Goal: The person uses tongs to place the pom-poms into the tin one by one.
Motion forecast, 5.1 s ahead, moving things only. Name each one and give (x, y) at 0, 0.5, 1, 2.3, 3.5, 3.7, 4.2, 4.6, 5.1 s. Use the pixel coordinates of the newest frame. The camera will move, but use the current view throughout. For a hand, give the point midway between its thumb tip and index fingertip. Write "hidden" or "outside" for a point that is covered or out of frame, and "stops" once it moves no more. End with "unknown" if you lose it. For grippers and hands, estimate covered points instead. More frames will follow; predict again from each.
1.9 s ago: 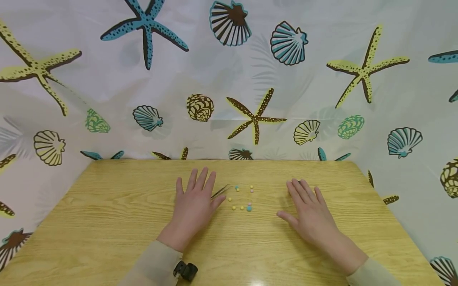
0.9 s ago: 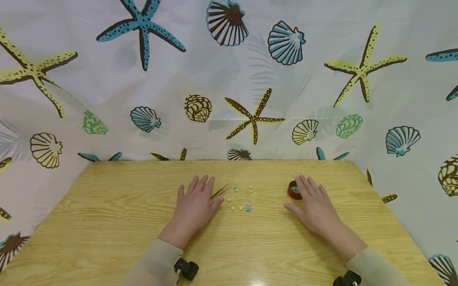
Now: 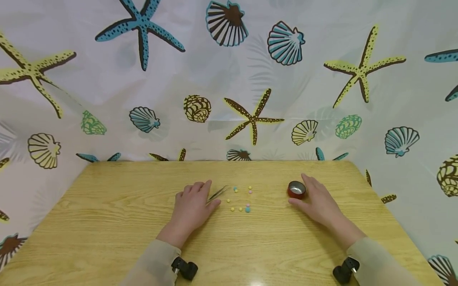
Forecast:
small round red tin: (296, 190) (296, 189) (296, 190) (281, 195) (274, 198) stops
left hand: (205, 185) (206, 186) (205, 188) (207, 187) (208, 190) (208, 190) (206, 190) (204, 193) (201, 195)
right hand: (277, 182) (276, 181) (276, 181) (260, 189) (255, 192) stops

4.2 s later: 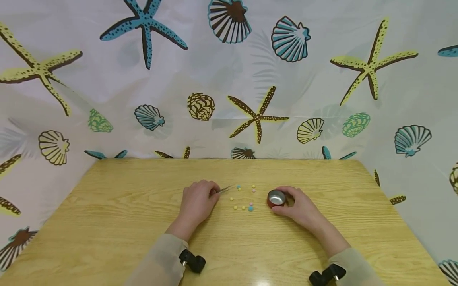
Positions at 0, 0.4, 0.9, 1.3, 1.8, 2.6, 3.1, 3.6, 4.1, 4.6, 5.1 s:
metal tweezers: (221, 191) (220, 194) (218, 196) (217, 198) (218, 198) (229, 190) (244, 190) (260, 193) (263, 196) (250, 188) (231, 185)
yellow pom-pom: (231, 199) (231, 199) (231, 199) (231, 199) (230, 197) (241, 187) (256, 187) (271, 192) (274, 196) hidden hidden
left hand: (209, 188) (208, 191) (204, 193) (205, 195) (204, 195) (215, 188) (230, 186) (242, 189) (244, 192) (234, 185) (217, 184)

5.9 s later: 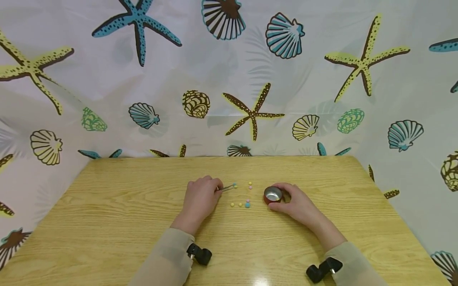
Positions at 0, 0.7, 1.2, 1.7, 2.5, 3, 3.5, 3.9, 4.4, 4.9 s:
metal tweezers: (225, 188) (224, 189) (225, 186) (226, 185) (258, 188) (261, 193) (260, 191) (246, 182) (228, 182) (224, 186)
yellow pom-pom: (235, 187) (234, 187) (235, 183) (237, 181) (270, 186) (272, 193) (272, 196) hidden hidden hidden
left hand: (211, 186) (211, 186) (211, 183) (212, 182) (240, 184) (243, 189) (241, 187) (230, 180) (213, 180) (210, 184)

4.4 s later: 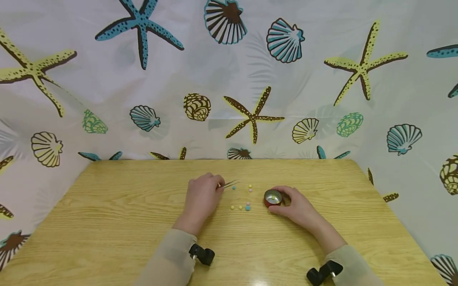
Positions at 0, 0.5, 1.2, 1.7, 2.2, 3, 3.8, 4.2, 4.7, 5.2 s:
metal tweezers: (228, 184) (225, 188) (223, 190) (223, 187) (237, 185) (259, 194) (260, 195) (247, 192) (227, 196) (221, 204)
small blue pom-pom: (234, 188) (234, 188) (233, 187) (233, 185) (249, 182) (271, 194) (269, 198) stops
left hand: (213, 183) (211, 186) (210, 187) (210, 185) (222, 182) (242, 190) (242, 191) (230, 189) (212, 193) (207, 200)

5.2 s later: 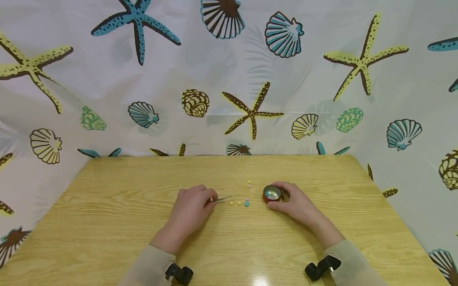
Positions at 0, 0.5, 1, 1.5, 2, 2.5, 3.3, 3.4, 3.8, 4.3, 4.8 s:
metal tweezers: (220, 200) (220, 203) (219, 204) (220, 200) (229, 194) (247, 190) (257, 195) (257, 195) (251, 191) (235, 194) (228, 201)
yellow pom-pom: (231, 203) (231, 203) (231, 202) (232, 198) (241, 191) (260, 187) (269, 193) (269, 193) hidden hidden hidden
left hand: (206, 196) (205, 199) (204, 199) (205, 196) (214, 190) (230, 187) (239, 191) (239, 191) (233, 188) (219, 191) (213, 196)

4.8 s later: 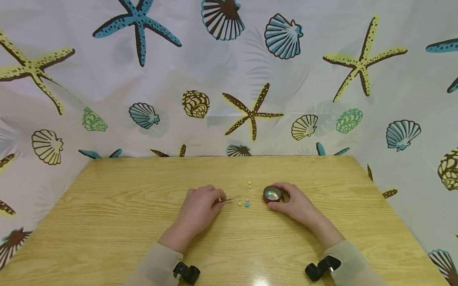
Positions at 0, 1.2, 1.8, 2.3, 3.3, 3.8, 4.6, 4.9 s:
metal tweezers: (228, 201) (227, 205) (236, 195) (252, 190) (258, 194) (249, 192) (236, 203) (235, 204)
yellow pom-pom: (240, 204) (239, 203) (248, 192) (264, 188) (270, 193) hidden hidden hidden
left hand: (213, 196) (212, 200) (219, 191) (234, 187) (240, 190) (232, 189) (219, 199) (219, 200)

